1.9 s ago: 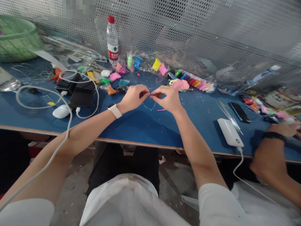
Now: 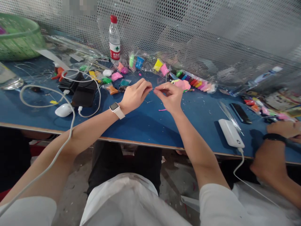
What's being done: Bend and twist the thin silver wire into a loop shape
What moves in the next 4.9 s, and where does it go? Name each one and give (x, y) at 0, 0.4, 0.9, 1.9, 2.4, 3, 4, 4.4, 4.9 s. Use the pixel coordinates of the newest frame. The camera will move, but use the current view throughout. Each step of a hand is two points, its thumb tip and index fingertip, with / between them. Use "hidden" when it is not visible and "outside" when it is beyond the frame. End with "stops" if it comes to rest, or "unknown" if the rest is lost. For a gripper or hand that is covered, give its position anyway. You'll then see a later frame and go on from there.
thin silver wire: (151, 95) (160, 85) (164, 84) (167, 91) (152, 98) (154, 98) (149, 100) stops
left hand: (150, 88)/(150, 89) (150, 88)/(150, 89) (151, 90)/(151, 90) (154, 96)/(153, 98) (152, 93)/(151, 95) (154, 95)/(152, 96) (151, 94)/(151, 96) stops
right hand: (154, 90)/(155, 90) (154, 88)/(154, 87) (153, 88)/(155, 86) (151, 97)/(160, 84) (151, 94)/(159, 84) (152, 96)/(160, 81) (151, 99)/(154, 97) (154, 100)/(154, 100) (152, 100)/(154, 100)

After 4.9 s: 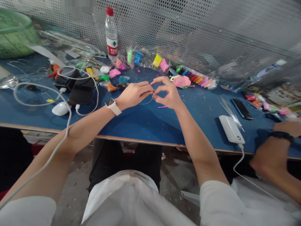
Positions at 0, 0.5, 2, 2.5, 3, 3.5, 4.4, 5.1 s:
thin silver wire: (148, 99) (148, 99) (146, 92) stops
left hand: (149, 92)/(151, 94) (151, 92)/(152, 94) (147, 82)/(149, 84) (147, 82)/(148, 85) (147, 81)/(148, 85) (147, 81)/(149, 85) (148, 82)/(146, 86) (154, 88)/(150, 92)
right hand: (151, 97)/(153, 97) (153, 97)/(153, 98) (154, 88)/(156, 81) (153, 88)/(150, 88) (153, 88)/(149, 87) (153, 88)/(150, 85) (153, 82)/(149, 85) (153, 84)/(153, 88)

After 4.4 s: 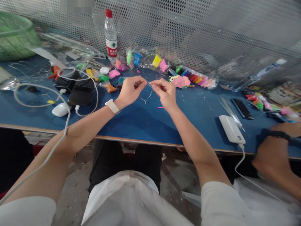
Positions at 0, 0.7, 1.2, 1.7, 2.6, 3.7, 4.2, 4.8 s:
left hand: (147, 82)/(146, 87) (153, 88)/(149, 93) (157, 88)/(146, 95) (155, 86)/(144, 95) (147, 84)/(147, 89) (147, 84)/(148, 87) (146, 85)/(148, 89) (147, 86)/(151, 88)
right hand: (152, 83)/(149, 85) (152, 85)/(153, 88) (153, 84)/(153, 88) (152, 83)/(151, 87) (155, 83)/(151, 84) (154, 87)/(152, 89) (152, 89)/(151, 90) (154, 86)/(153, 88)

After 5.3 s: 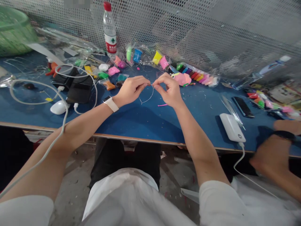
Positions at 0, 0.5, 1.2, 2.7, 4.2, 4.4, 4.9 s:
thin silver wire: (147, 94) (148, 95) (147, 95) (149, 94) (148, 93) (149, 93) (151, 89)
left hand: (146, 84)/(150, 87) (147, 84)/(151, 87) (146, 85)/(149, 87) (149, 84)/(149, 89) (144, 83)/(140, 90) (146, 83)/(142, 89) (147, 82)/(148, 86)
right hand: (154, 85)/(152, 87) (154, 86)/(151, 85) (150, 88)/(150, 87) (153, 86)/(152, 85) (147, 89)/(147, 87) (149, 86)/(149, 82) (154, 81)/(152, 79)

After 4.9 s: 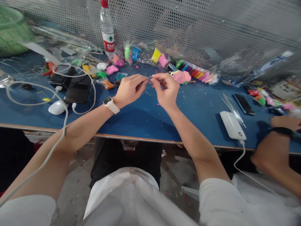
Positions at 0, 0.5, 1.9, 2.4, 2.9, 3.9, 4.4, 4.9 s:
thin silver wire: (150, 88) (150, 88) (148, 89) (148, 90) (148, 90) (151, 91) (153, 94) (154, 93)
left hand: (145, 81)/(147, 84) (146, 83)/(147, 86) (145, 78)/(146, 80) (144, 79)/(147, 78) (146, 81)/(147, 81) (151, 78)/(147, 81) (155, 82)/(149, 86) (155, 82)/(149, 86)
right hand: (153, 80)/(150, 77) (153, 82)/(149, 80) (150, 81)/(146, 78) (152, 82)/(148, 79) (149, 83)/(149, 78) (152, 80)/(149, 86) (156, 82)/(154, 85) (155, 82)/(153, 83)

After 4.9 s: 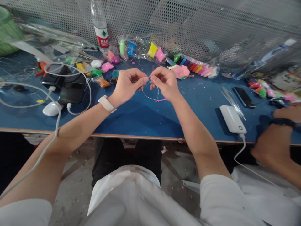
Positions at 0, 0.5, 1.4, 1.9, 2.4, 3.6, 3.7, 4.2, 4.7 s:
thin silver wire: (150, 90) (150, 92) (151, 97) (149, 98) (146, 88) (145, 84) (145, 85) (147, 87) (148, 88)
left hand: (151, 78)/(145, 82) (147, 80)/(146, 84) (144, 93)/(143, 96) (146, 88)/(146, 92) (147, 83)/(145, 79) (146, 83)/(142, 76) (146, 82)/(143, 76) (146, 83)/(146, 83) (151, 82)/(147, 83)
right hand: (151, 77)/(149, 79) (149, 81)/(149, 81) (146, 96)/(147, 83) (143, 93)/(152, 89) (146, 80)/(150, 82) (144, 79)/(150, 78) (145, 78)/(151, 77) stops

